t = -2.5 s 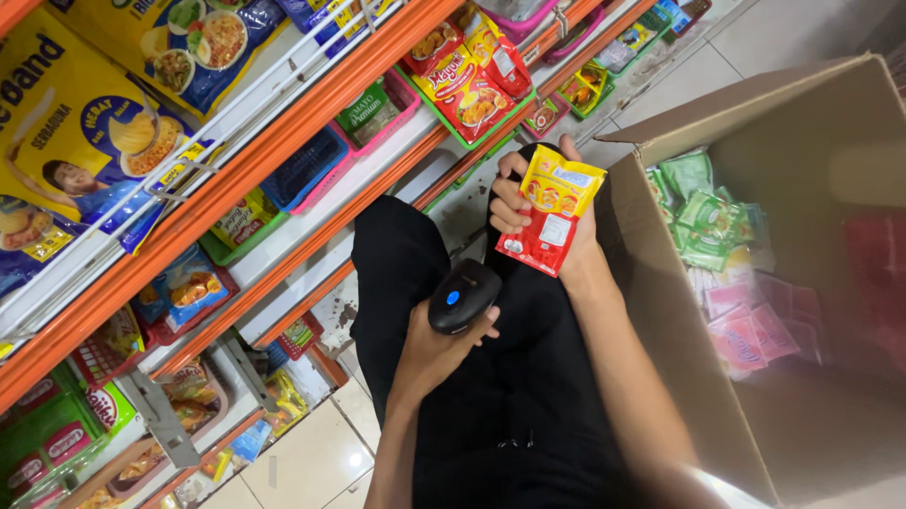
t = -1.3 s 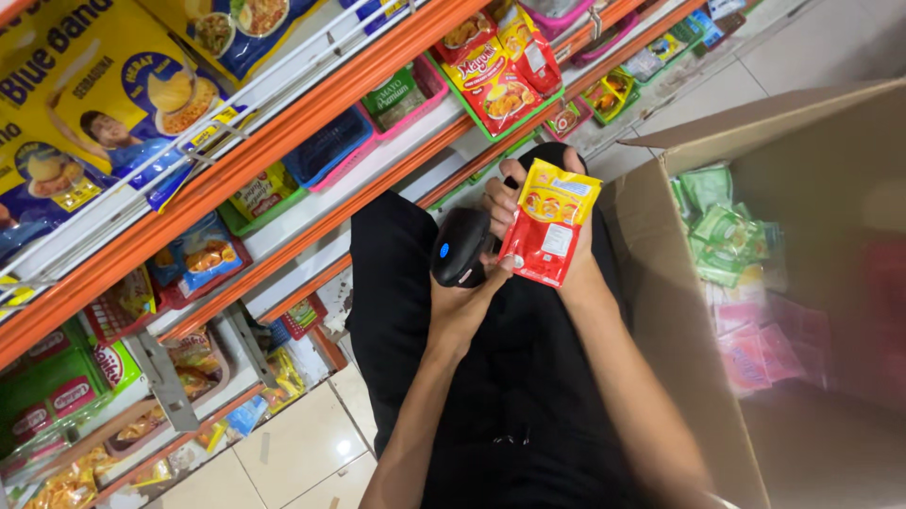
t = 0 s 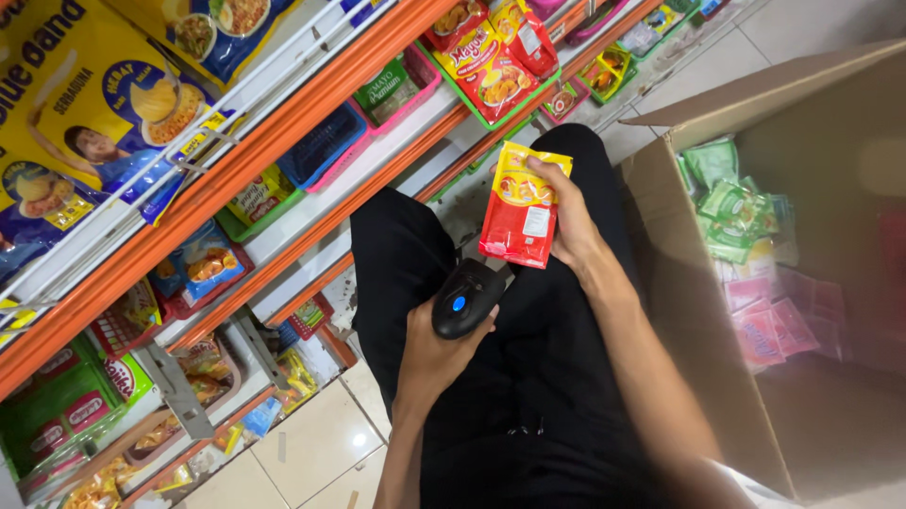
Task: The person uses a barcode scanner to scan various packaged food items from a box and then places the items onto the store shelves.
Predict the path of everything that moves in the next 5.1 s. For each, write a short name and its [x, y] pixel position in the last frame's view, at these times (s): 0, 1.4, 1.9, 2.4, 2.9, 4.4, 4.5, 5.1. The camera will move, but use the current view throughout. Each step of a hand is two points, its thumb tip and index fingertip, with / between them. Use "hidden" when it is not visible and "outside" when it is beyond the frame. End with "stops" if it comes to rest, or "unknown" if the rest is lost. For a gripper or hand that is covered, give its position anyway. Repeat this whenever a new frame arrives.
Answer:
black barcode scanner: [469, 297] [498, 163] [465, 193] [654, 232] [686, 167] [507, 286] [521, 337] [508, 353]
red and yellow mayonnaise pouch: [524, 205] [509, 47] [502, 81] stops
red and yellow mayonnaise pouch: hidden hidden hidden [723, 247] [624, 240] [621, 298] [627, 285] [613, 284]
left hand: [497, 311]/[485, 302] [510, 167]/[493, 123] [510, 184]/[446, 174] [681, 253]/[683, 208] [703, 201]/[704, 188] [553, 308]/[538, 297] [550, 350]/[535, 328] [535, 375]/[524, 364]
right hand: [532, 160]/[499, 169] [499, 85]/[499, 39] [565, 183]/[569, 156] [702, 329]/[703, 315] [609, 255]/[604, 251] [598, 333]/[611, 277] [592, 315]/[618, 261] [583, 305]/[614, 264]

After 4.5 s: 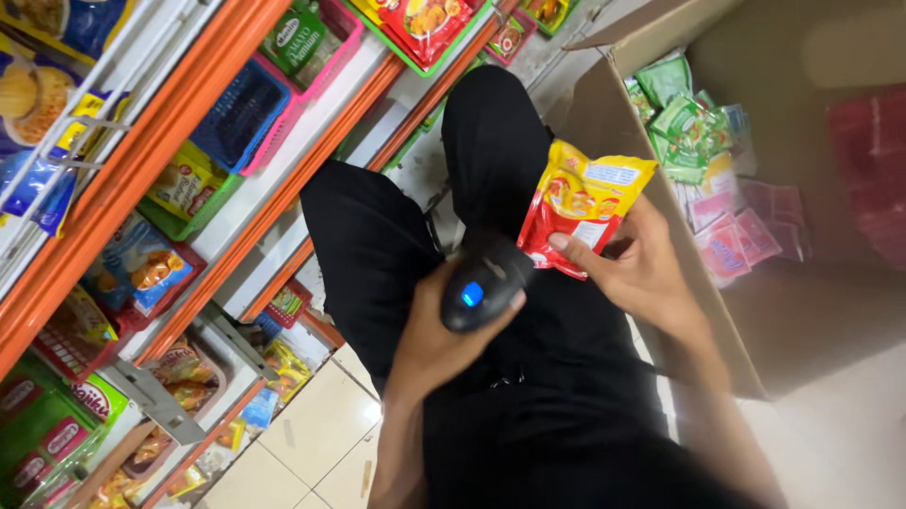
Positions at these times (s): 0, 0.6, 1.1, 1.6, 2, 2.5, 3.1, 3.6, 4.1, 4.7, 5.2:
black barcode scanner: [484, 284] [476, 303] [439, 265] [429, 166] [389, 87] [418, 120] [619, 213] [606, 218] [608, 216] [613, 213] [604, 208]
red and yellow mayonnaise pouch: [582, 209] [566, 213] [541, 230] [517, 54] outside outside [392, 8] stops
green mayo sachet: hidden hidden hidden hidden hidden hidden hidden hidden hidden [642, 163] [613, 166]
green mayo sachet: [664, 155] [664, 155] [664, 155] [664, 155] [664, 155] [664, 155] [664, 155] [664, 155] [664, 155] [694, 136] [665, 221]
left hand: [514, 292]/[497, 273] [505, 321]/[495, 312] [503, 278]/[487, 268] [486, 183]/[472, 157] [433, 99]/[420, 81] [455, 130]/[441, 115] [630, 233]/[626, 212] [622, 226]/[628, 183] [624, 220]/[630, 189] [630, 216]/[636, 190] [619, 209]/[629, 185]
right hand: [555, 249]/[574, 189] [543, 241]/[569, 192] [531, 248]/[537, 225] [516, 60]/[502, 32] [396, 22]/outside [406, 31]/outside [714, 243]/[733, 203] [599, 234]/[579, 223] [634, 197]/[618, 166] [662, 174]/[642, 148] [643, 235]/[624, 210]

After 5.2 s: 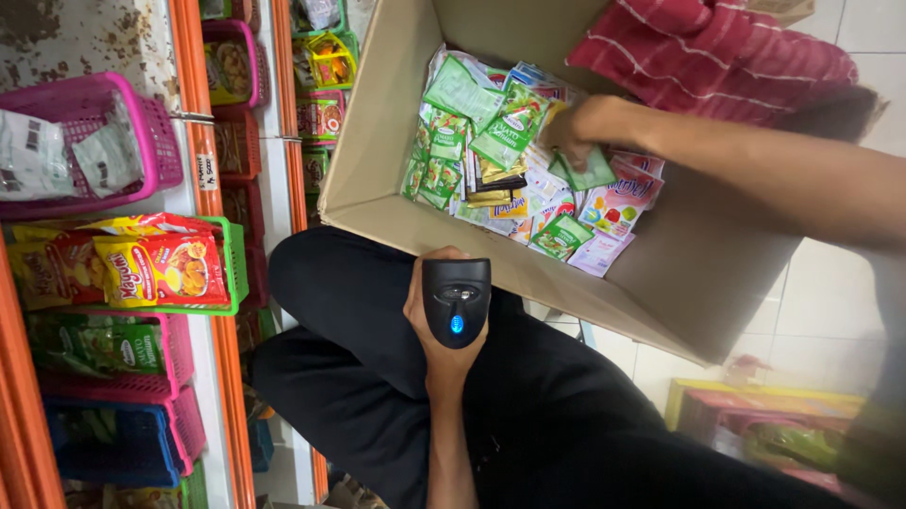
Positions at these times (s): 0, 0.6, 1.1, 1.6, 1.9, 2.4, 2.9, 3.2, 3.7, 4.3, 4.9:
black barcode scanner: [456, 300] [464, 304] [464, 423] outside outside outside [267, 482] [242, 474] [219, 437] [220, 398] [233, 406]
green mayo sachet: [511, 124] [510, 137] [519, 293] [395, 418] [360, 433] [315, 508] [270, 417] [225, 390] [235, 310] [245, 371] [215, 358]
green mayo sachet: [583, 165] [550, 196] stops
pink plastic basket: [110, 353] [110, 353] [110, 353] [110, 353] [110, 353] [110, 353] [110, 353] [110, 353] [110, 353] [172, 353] [180, 348]
left hand: [475, 281]/[463, 264] [486, 285]/[472, 266] [511, 439]/[502, 438] outside outside outside/[263, 506] [291, 467]/[286, 458] [263, 458]/[251, 451] [241, 446]/[192, 437] [241, 398]/[200, 391] [245, 397]/[187, 409]
right hand: [585, 172]/[555, 153] [534, 171]/[529, 135] [521, 353]/[502, 285] [405, 473]/[372, 430] [367, 474]/[338, 444] outside/[244, 497] [256, 428]/[250, 408] [225, 418]/[201, 382] [260, 301]/[221, 307] [260, 368]/[230, 350] [206, 353]/[201, 329]

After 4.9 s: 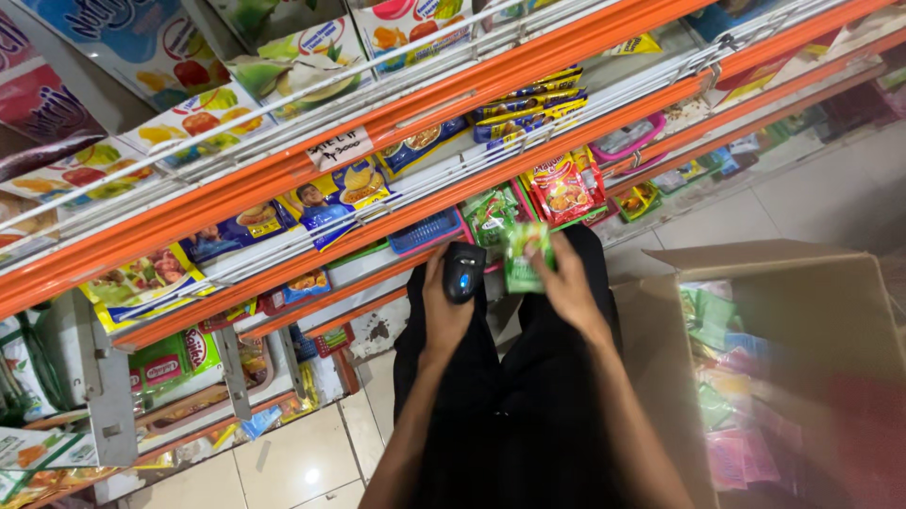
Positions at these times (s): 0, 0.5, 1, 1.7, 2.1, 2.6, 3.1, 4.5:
black barcode scanner: [463, 271] [472, 282] [472, 280] [466, 256] [579, 321] [677, 402] [655, 393] [472, 385]
green mayo sachet: [527, 256] [485, 218] [496, 223] stops
green mayo sachet: [713, 314] [713, 314] [713, 314] [713, 314] [713, 314] [713, 314] [660, 310] [557, 362]
green plastic basket: [568, 197] [568, 197] [568, 197] [564, 178] stops
left hand: [468, 277]/[452, 242] [496, 291]/[483, 276] [502, 281]/[491, 271] [501, 265]/[484, 250] [604, 325]/[601, 278] [674, 417]/[685, 398] [661, 407]/[668, 388] [521, 390]/[513, 361]
right hand: [528, 249]/[528, 235] [486, 220]/[489, 189] [586, 219]/[619, 214] [564, 216]/[592, 186] [759, 411]/[772, 381] [663, 366]/[671, 360] [633, 339]/[662, 321] [575, 381]/[540, 358]

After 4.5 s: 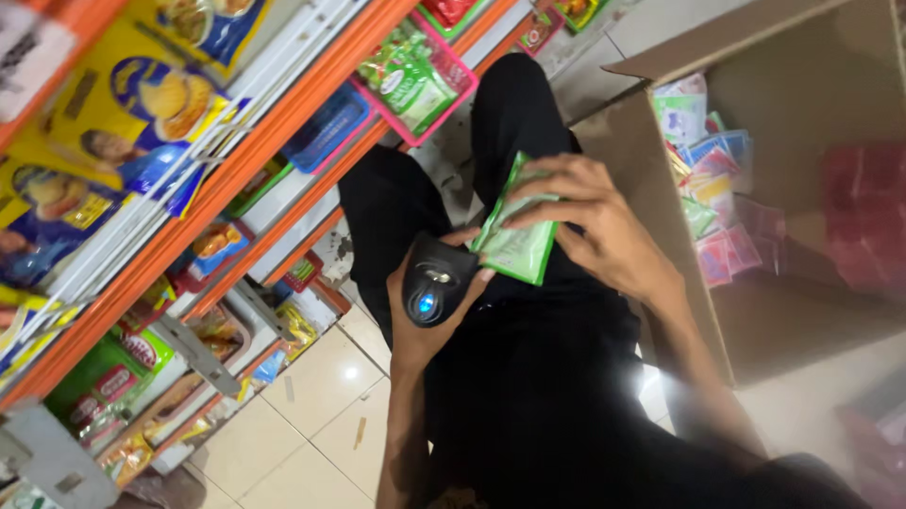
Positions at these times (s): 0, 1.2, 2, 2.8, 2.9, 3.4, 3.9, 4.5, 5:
black barcode scanner: [436, 281] [469, 224] [441, 207] [455, 228] [457, 229] [455, 236] [448, 213] [414, 215] [475, 259]
green mayo sachet: [518, 226] [541, 164] [508, 217] [553, 176] [561, 172] [570, 174] [542, 229] [526, 259] [577, 209]
left hand: [493, 271]/[476, 242] [512, 235]/[486, 207] [491, 196]/[482, 204] [493, 233]/[491, 215] [495, 236]/[493, 218] [494, 243]/[494, 226] [516, 214]/[501, 201] [489, 233]/[462, 227] [517, 273]/[506, 271]
right hand: [555, 242]/[508, 228] [563, 198]/[548, 191] [544, 199]/[511, 193] [550, 165]/[551, 159] [556, 159]/[559, 154] [568, 160]/[565, 155] [537, 193]/[533, 213] [522, 223]/[509, 237] [573, 183]/[571, 189]

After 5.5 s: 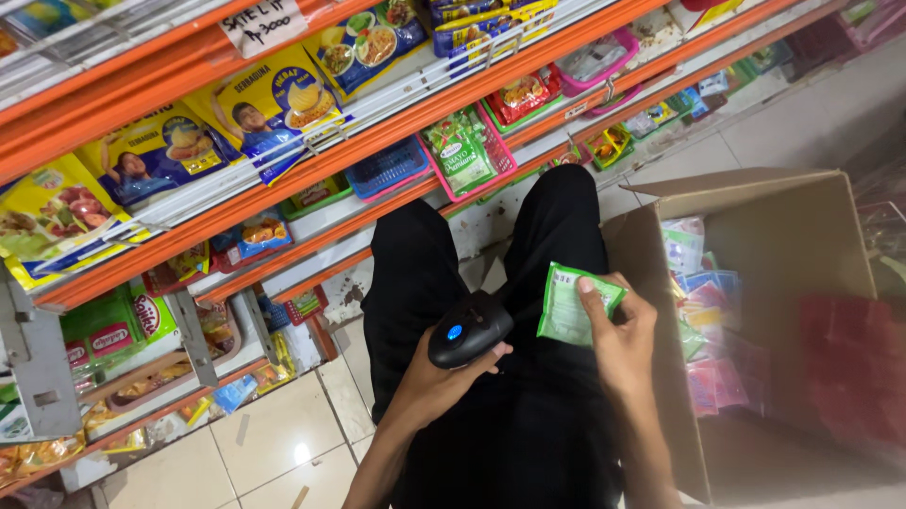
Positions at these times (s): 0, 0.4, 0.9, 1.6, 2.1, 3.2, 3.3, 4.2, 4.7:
black barcode scanner: [469, 331] [456, 296] [456, 238] [467, 212] [463, 211] [489, 210] [517, 227] [599, 303] [601, 312]
green mayo sachet: [579, 305] [539, 303] [546, 187] [469, 150] [464, 155] [496, 142] stops
pink plastic basket: [469, 154] [469, 154] [469, 154] [465, 147] [466, 154] [506, 140] stops
left hand: [503, 344]/[501, 333] [514, 320]/[504, 303] [468, 245]/[452, 211] [473, 219]/[466, 190] [468, 211]/[466, 191] [491, 217]/[490, 187] [522, 240]/[520, 200] [615, 319]/[622, 292] [615, 324]/[630, 305]
right hand: [583, 282]/[577, 294] [537, 305]/[536, 293] [531, 197]/[537, 181] [487, 166]/[485, 139] [484, 175]/[479, 133] [584, 172]/[579, 152] [633, 231]/[627, 212] [572, 351]/[572, 349] [592, 304]/[596, 289]

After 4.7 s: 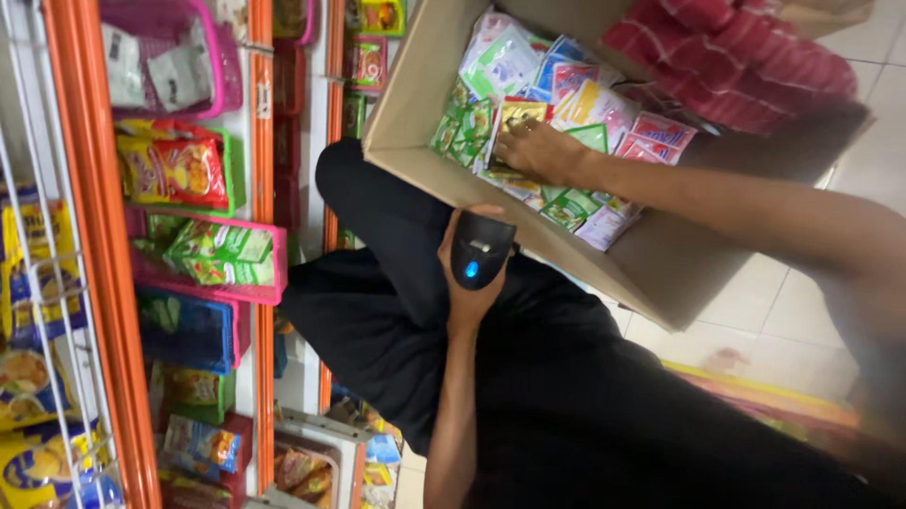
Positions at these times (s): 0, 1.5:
black barcode scanner: [480, 250] [515, 239]
gold and black sachets: [518, 127] [529, 142]
left hand: [507, 238]/[497, 213] [539, 229]/[531, 206]
right hand: [515, 163]/[504, 148] [545, 173]/[526, 131]

